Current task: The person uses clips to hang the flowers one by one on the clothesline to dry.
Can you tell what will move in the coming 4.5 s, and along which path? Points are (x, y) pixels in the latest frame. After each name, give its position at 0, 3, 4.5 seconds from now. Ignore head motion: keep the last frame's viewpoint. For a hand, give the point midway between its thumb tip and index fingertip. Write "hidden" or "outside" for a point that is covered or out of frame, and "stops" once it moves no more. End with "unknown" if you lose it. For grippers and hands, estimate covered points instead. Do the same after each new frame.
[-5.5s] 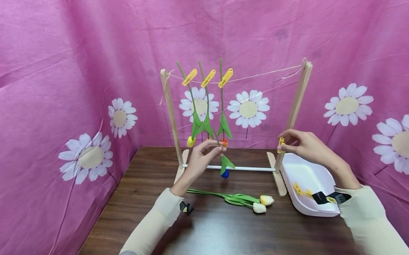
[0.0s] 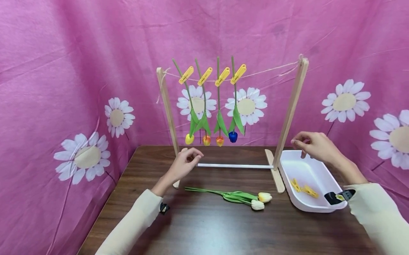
white tulip: (228, 196) (222, 182) (237, 147)
yellow clothespin: (296, 185) hidden (301, 122)
left hand: (206, 157) (208, 166) (241, 139)

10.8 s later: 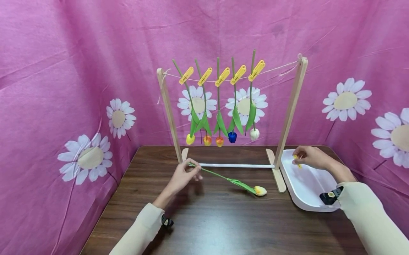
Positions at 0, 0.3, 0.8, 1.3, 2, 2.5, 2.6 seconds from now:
cream and orange tulip: (229, 180) (229, 178) (228, 172) (234, 160) (258, 129) (268, 107) (268, 103)
yellow clothespin: (298, 161) (296, 157) (294, 148) (299, 127) (297, 98) (287, 73) (286, 68)
left hand: (204, 169) (206, 161) (222, 160) (240, 155) (266, 119) (277, 94) (277, 92)
right hand: (300, 161) (298, 157) (298, 146) (306, 126) (307, 94) (303, 62) (302, 58)

